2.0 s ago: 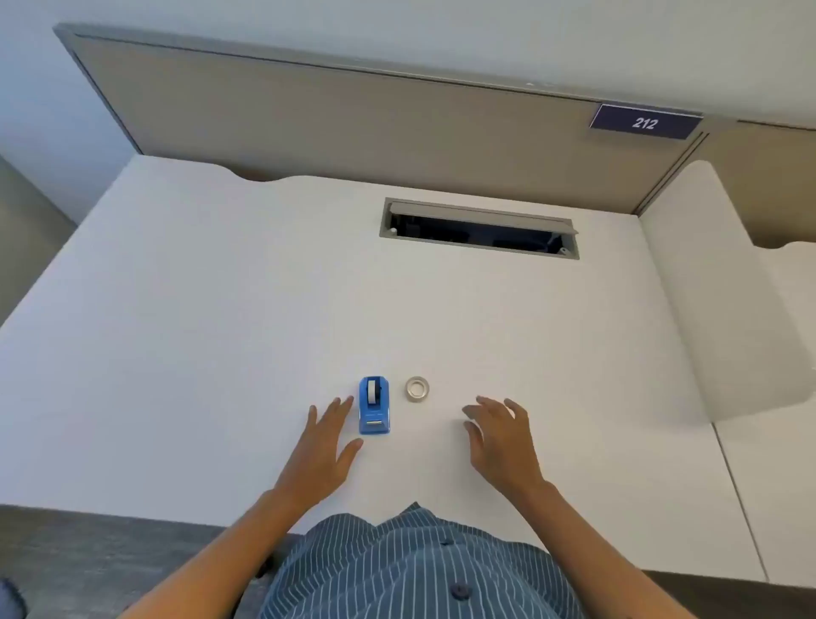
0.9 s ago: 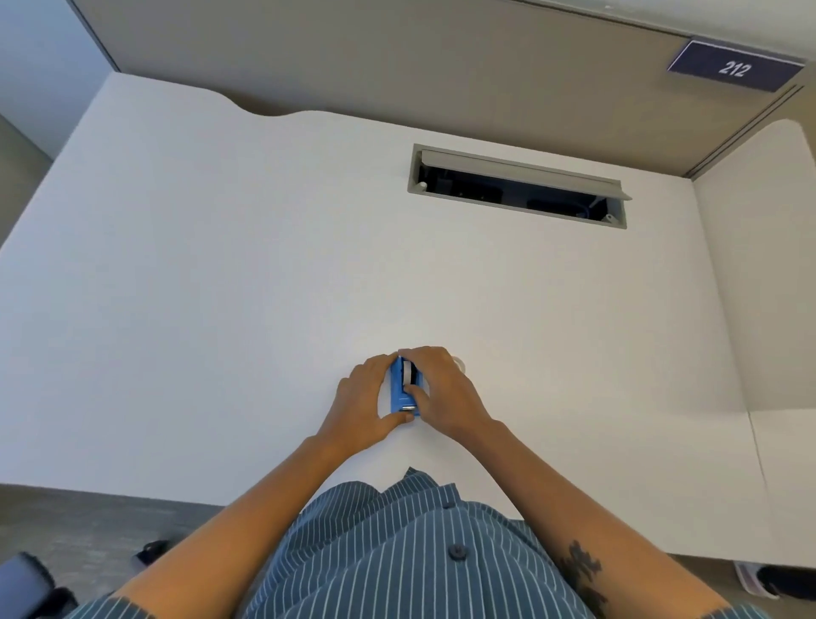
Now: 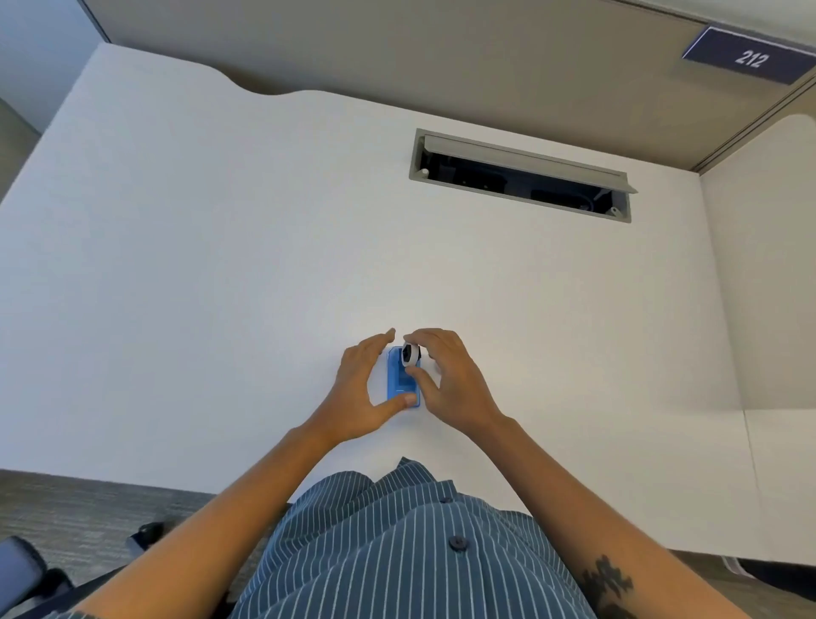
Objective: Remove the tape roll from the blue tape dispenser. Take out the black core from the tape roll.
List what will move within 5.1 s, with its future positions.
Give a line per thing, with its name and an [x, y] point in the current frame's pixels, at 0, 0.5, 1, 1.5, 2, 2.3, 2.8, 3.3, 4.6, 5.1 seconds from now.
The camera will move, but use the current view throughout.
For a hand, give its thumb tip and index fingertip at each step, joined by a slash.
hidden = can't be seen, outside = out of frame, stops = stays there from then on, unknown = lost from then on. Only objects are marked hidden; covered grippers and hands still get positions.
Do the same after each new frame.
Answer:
white tape roll: [411, 355] [416, 362] [429, 370] [429, 377] [432, 385] [432, 388] [434, 384] [439, 383] [460, 324] [460, 319]
black plastic core: [407, 355] [415, 361] [428, 368] [427, 375] [430, 381] [430, 385] [433, 380] hidden [508, 390] [507, 380]
left hand: [413, 394]/[391, 334] [407, 364]/[416, 357] [416, 368]/[424, 355] [415, 374]/[423, 365] [418, 380]/[425, 370] [418, 383]/[424, 375] [418, 378]/[424, 371] [427, 379]/[428, 372] [446, 318]/[448, 317] [445, 319]/[442, 309]
right hand: [415, 366]/[409, 337] [423, 375]/[421, 342] [442, 371]/[437, 351] [441, 377]/[434, 361] [441, 384]/[433, 368] [444, 386]/[434, 372] [447, 381]/[437, 367] [438, 377]/[435, 371] [508, 396]/[507, 385] [508, 385]/[508, 375]

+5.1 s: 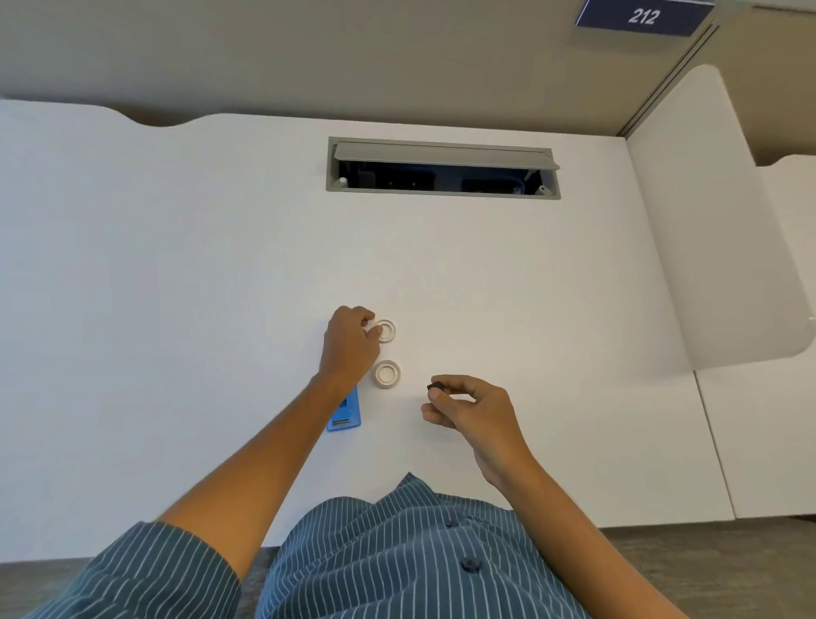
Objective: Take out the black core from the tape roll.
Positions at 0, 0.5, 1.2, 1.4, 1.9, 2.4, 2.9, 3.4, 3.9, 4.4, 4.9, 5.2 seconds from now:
clear tape roll: [386, 374] [386, 374] [401, 368] [406, 374] [420, 382] [424, 393] [425, 394] [433, 394] [435, 396] [439, 396] stops
left hand: [376, 330]/[372, 320] [402, 396]/[397, 351] [409, 384]/[404, 348] [413, 390]/[408, 348] [424, 400]/[420, 354] [429, 413]/[423, 362] [430, 415]/[423, 364] [436, 418]/[429, 364] [440, 420]/[430, 368] [440, 421]/[433, 367] [446, 424]/[441, 364] [443, 423]/[441, 365]
right hand: [433, 393]/[434, 382] [435, 395]/[438, 383] [440, 389]/[445, 372] [441, 391]/[447, 371] [450, 386]/[457, 372] [448, 399]/[447, 374] [440, 402]/[441, 377] [442, 405]/[444, 376] [450, 403]/[447, 378] [451, 405]/[443, 381] [467, 397]/[448, 382] [461, 407]/[449, 385]

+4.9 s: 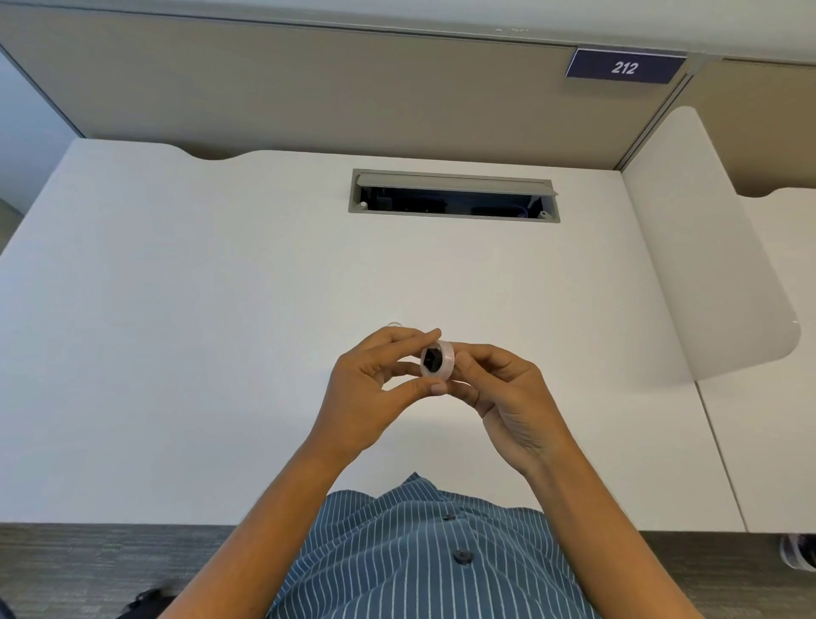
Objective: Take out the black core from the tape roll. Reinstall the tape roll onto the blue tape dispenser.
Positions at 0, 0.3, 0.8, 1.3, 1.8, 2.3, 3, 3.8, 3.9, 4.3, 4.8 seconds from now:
black plastic core: [433, 360] [431, 360] [433, 365] [433, 363] [414, 365] [381, 372] [350, 375] stops
clear tape roll: [437, 360] [435, 360] [435, 365] [436, 363] [419, 365] [385, 371] [354, 375] stops
left hand: [441, 380]/[438, 328] [439, 380]/[438, 329] [438, 383]/[442, 336] [442, 382]/[431, 330] [424, 380]/[417, 336] [387, 386]/[383, 348] [355, 413]/[326, 354] [354, 411]/[324, 354] [355, 410]/[325, 354] [357, 409]/[331, 357] [358, 407]/[336, 358]
right hand: [459, 358]/[444, 349] [453, 362]/[445, 349] [457, 357]/[448, 354] [455, 354]/[450, 355] [447, 347]/[434, 357] [378, 392]/[383, 346] [348, 393]/[346, 361] [346, 386]/[345, 360] [346, 386]/[346, 360] [345, 389]/[341, 361] [348, 380]/[340, 363]

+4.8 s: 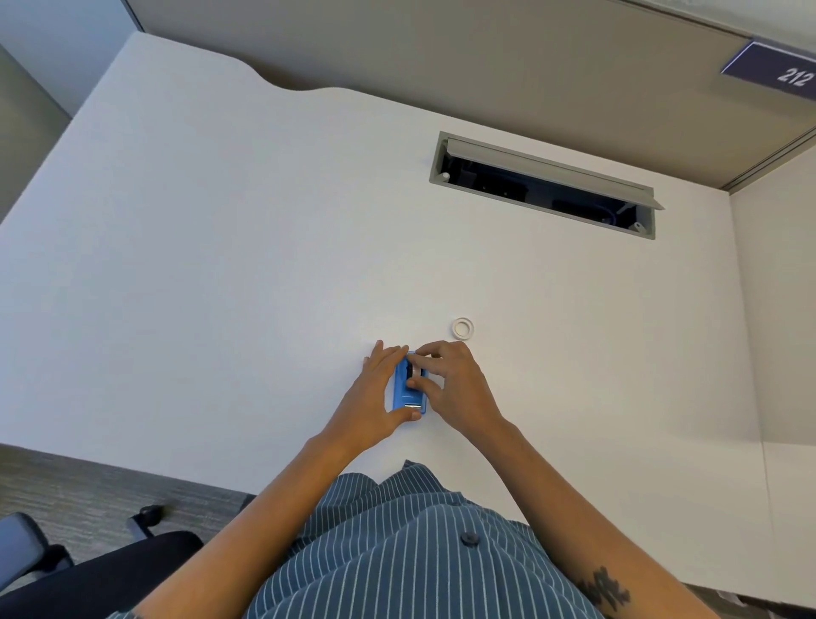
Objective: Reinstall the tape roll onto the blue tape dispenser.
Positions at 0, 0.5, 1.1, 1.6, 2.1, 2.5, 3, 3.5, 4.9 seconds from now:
left hand: [421, 408]/[403, 348] [416, 392]/[405, 350] [410, 386]/[403, 350] stops
right hand: [414, 376]/[407, 355] [421, 367]/[410, 358] [423, 365]/[415, 364] [425, 363]/[413, 357] [422, 365]/[414, 359] [418, 379]/[417, 363] [422, 370]/[419, 364] [422, 374]/[417, 371] [421, 372]/[423, 373]

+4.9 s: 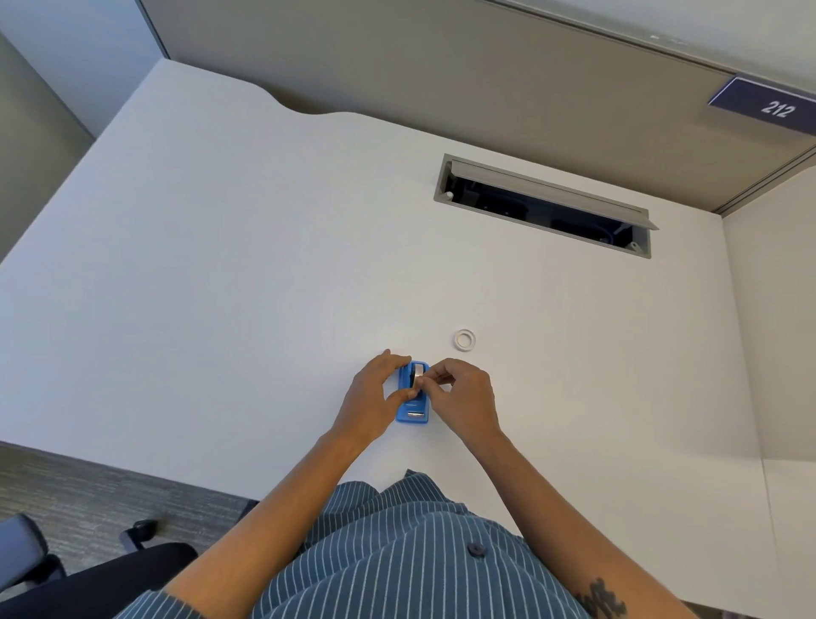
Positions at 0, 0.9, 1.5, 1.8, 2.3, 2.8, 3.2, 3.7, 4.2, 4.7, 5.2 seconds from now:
left hand: [411, 389]/[406, 358] [409, 387]/[413, 359] [411, 387]/[416, 360] [411, 385]/[417, 360] [410, 387]/[416, 362] [418, 404]/[414, 356] [411, 421]/[413, 358] stops
right hand: [424, 381]/[426, 382] [419, 390]/[427, 386] [421, 383]/[428, 378] [427, 382]/[420, 374] [434, 385]/[426, 381] [435, 402]/[427, 383] [441, 406]/[429, 393] [442, 403]/[432, 398] [439, 411]/[430, 412] [439, 426]/[429, 422] [444, 438]/[430, 435]

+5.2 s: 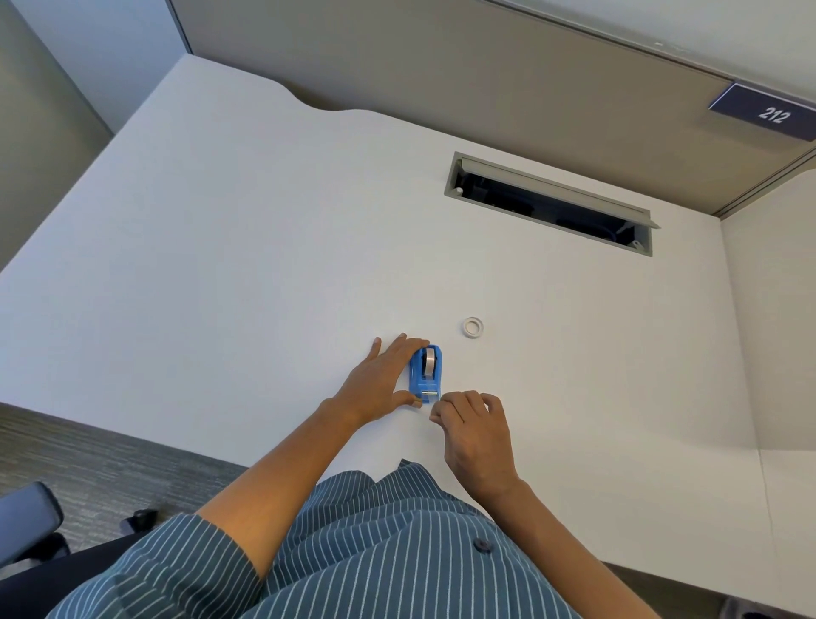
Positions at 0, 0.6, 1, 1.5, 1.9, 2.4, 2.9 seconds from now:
right hand: [453, 417]/[440, 413] [444, 422]/[434, 415] [448, 431]/[432, 410] [436, 427]/[433, 412] [432, 411]/[442, 418] [436, 394]/[449, 412] [426, 400]/[442, 414]

